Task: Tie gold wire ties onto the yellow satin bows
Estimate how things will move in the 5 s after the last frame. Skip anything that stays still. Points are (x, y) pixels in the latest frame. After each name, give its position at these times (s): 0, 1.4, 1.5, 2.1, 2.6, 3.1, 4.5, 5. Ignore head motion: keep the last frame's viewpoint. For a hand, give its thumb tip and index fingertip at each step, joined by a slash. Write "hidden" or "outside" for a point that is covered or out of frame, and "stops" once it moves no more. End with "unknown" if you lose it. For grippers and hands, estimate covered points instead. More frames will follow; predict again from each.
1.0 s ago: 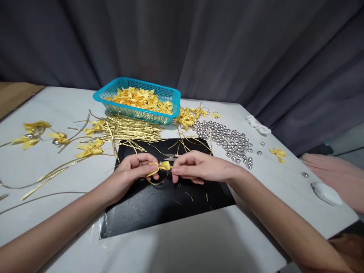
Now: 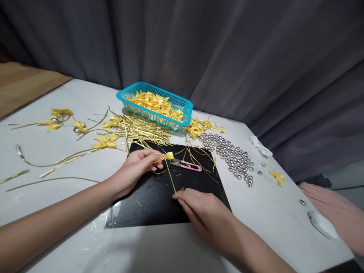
yellow satin bow: (167, 157) (173, 161) (174, 162) (174, 164) (174, 164) (174, 166) (175, 170) (175, 172)
left hand: (166, 155)/(165, 160) (170, 160)/(169, 165) (170, 161)/(170, 166) (169, 165)/(170, 168) (168, 165)/(170, 167) (169, 166)/(170, 170) (172, 171)/(171, 175) (173, 173)/(173, 179)
right hand: (184, 202)/(173, 206) (178, 175)/(175, 186) (179, 175)/(176, 185) (180, 177)/(180, 189) (181, 176)/(179, 188) (181, 177)/(183, 190) (180, 179)/(180, 191) (181, 180)/(178, 190)

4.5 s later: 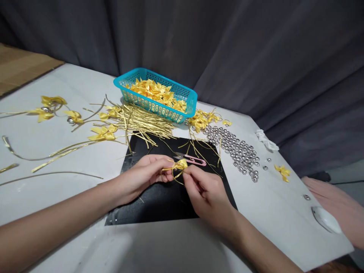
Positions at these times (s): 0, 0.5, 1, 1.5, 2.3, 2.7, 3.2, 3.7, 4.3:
right hand: (185, 176)/(186, 188) (186, 177)/(184, 187) (188, 178)/(192, 194) (190, 178)/(193, 194) (190, 181)/(190, 195) stops

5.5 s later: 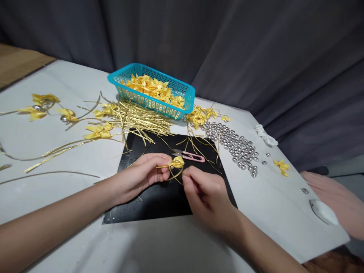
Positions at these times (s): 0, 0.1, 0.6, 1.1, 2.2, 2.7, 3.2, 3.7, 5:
yellow satin bow: (177, 162) (177, 162) (177, 163) (178, 164) (177, 166) (177, 168) (177, 168) (177, 171) (176, 164)
left hand: (172, 163)/(170, 167) (171, 164)/(169, 168) (170, 165)/(167, 171) (172, 166)/(170, 170) (172, 167)/(169, 173) (172, 169)/(170, 173) (173, 168)/(171, 173) (176, 172)/(175, 176) (175, 163)/(172, 168)
right hand: (187, 178)/(189, 195) (186, 178)/(189, 195) (187, 178)/(193, 195) (186, 178)/(192, 195) (185, 179)/(189, 194) (185, 180)/(188, 195) (183, 181)/(186, 195) (182, 181)/(182, 196) (181, 164)/(181, 153)

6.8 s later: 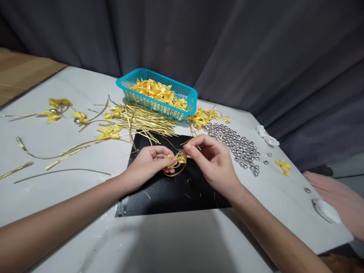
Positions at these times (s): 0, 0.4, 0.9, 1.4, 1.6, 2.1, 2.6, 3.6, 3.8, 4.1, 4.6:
gold wire tie: (177, 172) (185, 158) (196, 153) (205, 155) (207, 156) (205, 162) (208, 160) (203, 167) (182, 175) (181, 173) (208, 165)
left hand: (182, 160)/(174, 162) (180, 159)/(174, 161) (180, 160)/(175, 161) (179, 161)/(174, 162) (179, 161)/(174, 162) (179, 161)/(174, 161) (180, 162)/(175, 162) (182, 165)/(176, 165) (184, 164)/(180, 164) (180, 161)/(179, 163) (174, 162)/(170, 163)
right hand: (185, 146)/(188, 151) (202, 133)/(204, 141) (223, 127)/(222, 139) (247, 125)/(248, 138) (260, 121)/(261, 135) (252, 132)/(254, 146) (265, 131)/(272, 142) (240, 150)/(240, 158) (196, 160)/(194, 162) (194, 160)/(190, 161) (252, 161)/(252, 159)

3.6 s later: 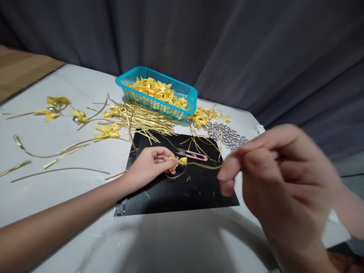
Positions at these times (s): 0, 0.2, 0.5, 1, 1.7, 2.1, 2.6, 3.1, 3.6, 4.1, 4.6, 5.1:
gold wire tie: (204, 166) (183, 174) (181, 172) (208, 164) (178, 169) (182, 172) (183, 174) (181, 176) (183, 172) stops
left hand: (183, 164)/(176, 164) (184, 164)/(180, 164) (181, 160)/(180, 162) (175, 161)/(170, 162) (179, 155)/(179, 160) (185, 167)/(181, 165) (184, 171)/(181, 169) (180, 176)/(179, 171) (182, 167)/(180, 166) stops
right hand: (242, 149)/(243, 156) (196, 159)/(194, 161) (194, 159)/(190, 160) (253, 160)/(254, 158) (185, 167)/(181, 169) (188, 167)/(182, 169) (190, 168)/(186, 171) (187, 166)/(183, 169) (189, 172)/(186, 177) stops

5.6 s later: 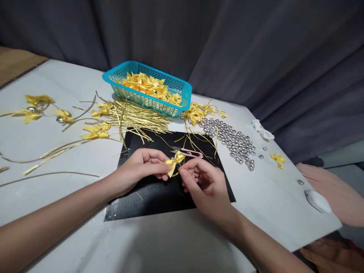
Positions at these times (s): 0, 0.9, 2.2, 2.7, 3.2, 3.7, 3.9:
right hand: (182, 170)/(183, 177) (182, 171)/(181, 177) (183, 176)/(182, 181) (182, 176)/(181, 181) (180, 176)/(179, 181) (176, 174)/(175, 180) (174, 174)/(172, 178)

